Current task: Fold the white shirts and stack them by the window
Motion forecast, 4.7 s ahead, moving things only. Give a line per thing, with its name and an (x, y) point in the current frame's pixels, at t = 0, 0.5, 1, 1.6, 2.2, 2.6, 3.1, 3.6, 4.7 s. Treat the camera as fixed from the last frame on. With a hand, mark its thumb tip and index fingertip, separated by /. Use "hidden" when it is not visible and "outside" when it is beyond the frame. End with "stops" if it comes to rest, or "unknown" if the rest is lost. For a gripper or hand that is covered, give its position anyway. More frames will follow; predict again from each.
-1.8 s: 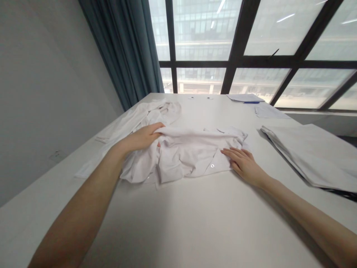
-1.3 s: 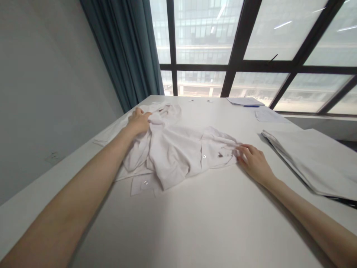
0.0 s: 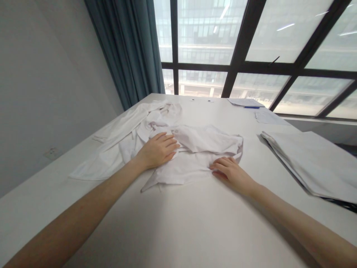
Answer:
white button-up shirt: (192, 153) (201, 142) (205, 158) (202, 168) (205, 185) (202, 185) (202, 184) (204, 187) (205, 177)
left hand: (174, 152)/(179, 147) (163, 134)/(162, 138) (173, 169)/(171, 179) (144, 187)/(153, 189) (174, 189)/(179, 174) (164, 169)/(170, 164) (161, 169)/(153, 169) (160, 160)/(158, 156) (155, 150)/(159, 138)
right hand: (214, 173)/(209, 170) (304, 133)/(302, 137) (228, 179)/(217, 172) (244, 172)/(243, 175) (260, 177)/(257, 171) (260, 183)/(256, 171) (257, 179)/(256, 166) (263, 174)/(263, 182) (267, 154)/(265, 148)

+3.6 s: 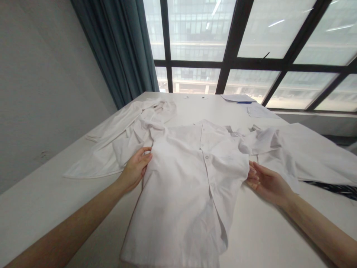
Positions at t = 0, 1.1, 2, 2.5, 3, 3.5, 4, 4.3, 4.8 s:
white button-up shirt: (198, 177) (199, 169) (198, 165) (201, 174) (203, 175) stops
left hand: (154, 155)/(153, 151) (150, 146)/(153, 134) (146, 165)/(149, 156) (142, 178)/(139, 184) (170, 216)/(183, 193) (176, 137)/(179, 139) (181, 130)/(177, 130) (184, 134)/(179, 135) (187, 138)/(182, 140)
right hand: (252, 162)/(252, 170) (255, 144)/(254, 138) (262, 154)/(266, 163) (269, 163)/(267, 156) (232, 211)/(217, 190) (235, 138)/(230, 139) (222, 129)/(224, 126) (225, 123)/(226, 125) (224, 126)/(228, 132)

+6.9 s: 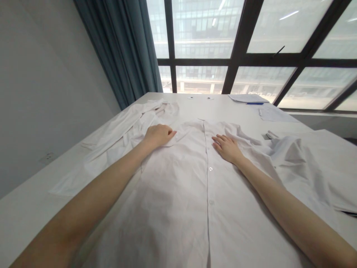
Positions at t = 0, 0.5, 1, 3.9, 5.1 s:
left hand: (174, 132)/(168, 136) (154, 137)/(152, 136) (157, 120)/(154, 123) (195, 147)/(194, 139) (157, 127)/(156, 125)

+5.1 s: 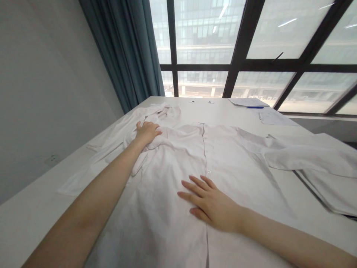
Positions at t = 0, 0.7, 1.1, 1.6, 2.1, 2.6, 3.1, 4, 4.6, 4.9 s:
left hand: (160, 130)/(159, 128) (173, 123)/(169, 128) (177, 128)/(178, 124) (193, 130)/(192, 128) (197, 136)/(195, 130) (197, 137)/(197, 130) unknown
right hand: (191, 212)/(179, 195) (193, 219)/(178, 206) (217, 166)/(207, 161) (228, 133)/(224, 130) (218, 126)/(220, 124) (223, 122)/(219, 120) (232, 128)/(234, 131) (227, 134)/(227, 130) (219, 146)/(219, 139) (228, 147)/(228, 140)

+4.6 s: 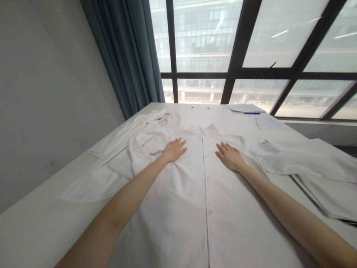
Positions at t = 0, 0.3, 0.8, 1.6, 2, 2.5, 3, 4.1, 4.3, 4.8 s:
left hand: (186, 149)/(186, 142) (172, 145)/(176, 142) (153, 167)/(159, 162) (173, 158)/(177, 151) (177, 156)/(181, 150) (190, 163)/(190, 152) (183, 160)/(182, 150) unknown
right hand: (217, 152)/(218, 145) (226, 152)/(226, 145) (222, 172)/(217, 162) outside (203, 190)/(192, 185) (224, 160)/(222, 152) (224, 159)/(219, 152) (218, 165)/(210, 160) (219, 164)/(212, 158) (221, 161)/(217, 155)

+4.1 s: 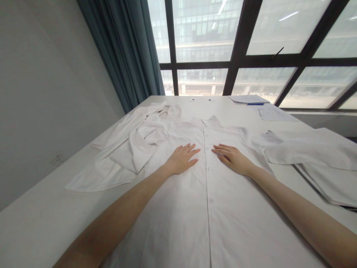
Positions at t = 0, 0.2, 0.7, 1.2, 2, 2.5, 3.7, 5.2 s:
right hand: (219, 156)/(211, 151) (220, 155)/(213, 149) (223, 152)/(218, 146) (222, 152)/(218, 146) (223, 152)/(218, 146) (223, 152)/(218, 145) (226, 129)/(225, 125) (221, 132)/(216, 128)

